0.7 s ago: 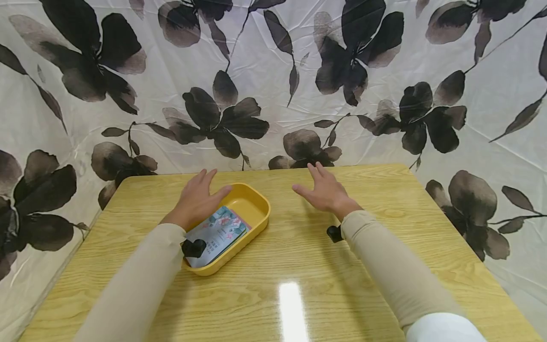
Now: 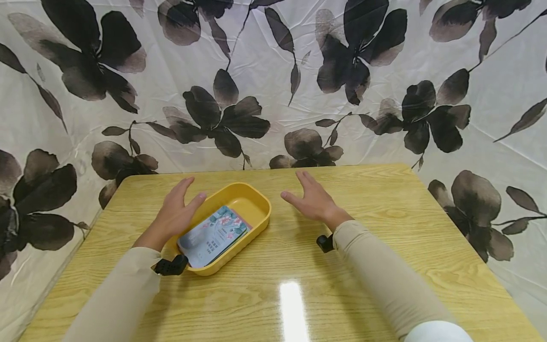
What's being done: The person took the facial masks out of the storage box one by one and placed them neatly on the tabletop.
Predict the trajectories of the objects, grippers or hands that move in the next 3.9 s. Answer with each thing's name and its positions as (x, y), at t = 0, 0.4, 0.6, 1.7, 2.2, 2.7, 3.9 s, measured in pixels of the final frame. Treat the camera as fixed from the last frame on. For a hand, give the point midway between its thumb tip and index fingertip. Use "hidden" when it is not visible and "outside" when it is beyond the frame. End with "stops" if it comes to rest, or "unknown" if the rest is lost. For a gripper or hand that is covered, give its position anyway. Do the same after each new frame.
yellow plastic storage box: (224, 229) (224, 229) (224, 229) (218, 229) (214, 232) (209, 238) (209, 238)
blue mask packet with pink flowers: (214, 237) (214, 237) (214, 237) (214, 237) (214, 237) (214, 237) (193, 246)
left hand: (193, 185) (179, 192) (175, 200) (180, 228) (176, 233) (169, 239) (168, 240)

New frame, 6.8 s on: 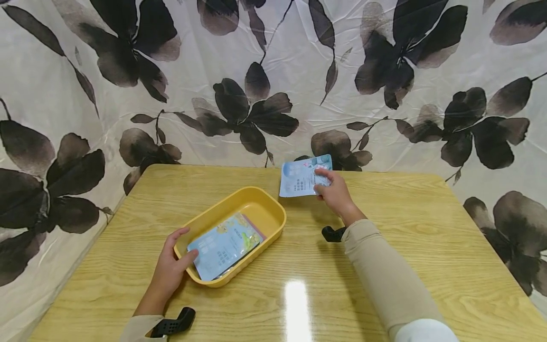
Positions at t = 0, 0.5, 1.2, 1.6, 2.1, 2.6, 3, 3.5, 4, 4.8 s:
right hand: (307, 177) (304, 182) (306, 182) (307, 181) (311, 181) (312, 177) (285, 169) (247, 191) (231, 211) (231, 221)

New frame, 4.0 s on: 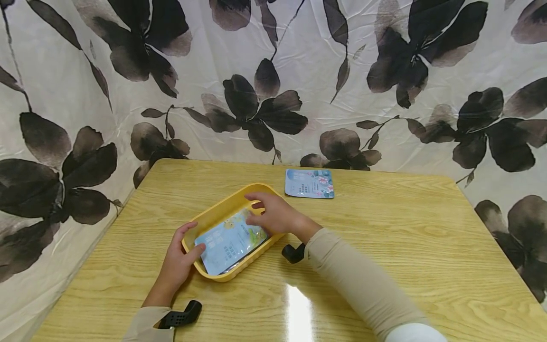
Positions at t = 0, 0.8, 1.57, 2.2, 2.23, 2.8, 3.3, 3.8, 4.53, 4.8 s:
blue mask packet with yellow flowers: (231, 241) (230, 242) (228, 241) (239, 228) (242, 226) (301, 179) (352, 171) (362, 177) (359, 185) (357, 184)
right hand: (238, 207) (238, 218) (229, 227) (243, 217) (245, 215) (310, 174) (360, 168) (368, 174) (365, 182) (363, 182)

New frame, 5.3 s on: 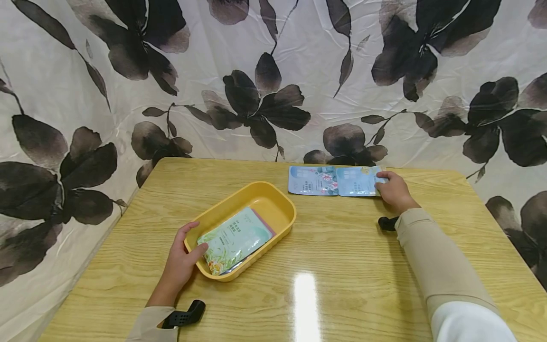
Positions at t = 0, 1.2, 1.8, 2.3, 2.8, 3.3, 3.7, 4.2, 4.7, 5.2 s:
right hand: (367, 179) (371, 177) (346, 165) (292, 184) (257, 209) (246, 219) (245, 223) (245, 223) (243, 219) (236, 224)

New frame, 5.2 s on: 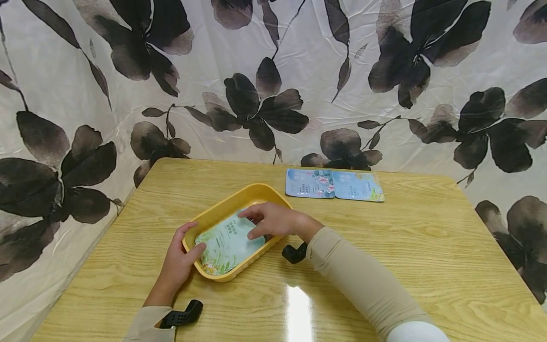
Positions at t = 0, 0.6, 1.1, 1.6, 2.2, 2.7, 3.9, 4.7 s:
yellow plastic storage box: (238, 232) (239, 232) (238, 233) (236, 232) (223, 230) (219, 228) stops
green floral mask packet: (231, 242) (227, 241) (233, 231) (271, 208) (308, 201) (313, 212) stops
left hand: (195, 232) (195, 232) (195, 231) (192, 232) (178, 231) (172, 231) stops
right hand: (236, 225) (224, 234) (233, 224) (271, 203) (310, 196) (314, 207) (315, 205) (323, 203)

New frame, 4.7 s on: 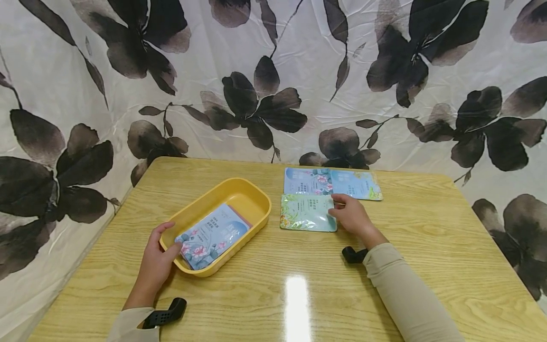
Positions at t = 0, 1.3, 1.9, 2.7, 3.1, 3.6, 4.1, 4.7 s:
blue mask packet with pink flowers: (213, 237) (213, 237) (211, 237) (211, 236) (208, 235) (208, 228) (242, 211) (315, 197)
right hand: (322, 202) (219, 214) (218, 220) (215, 216) (210, 226) (216, 219) (253, 205) (323, 194)

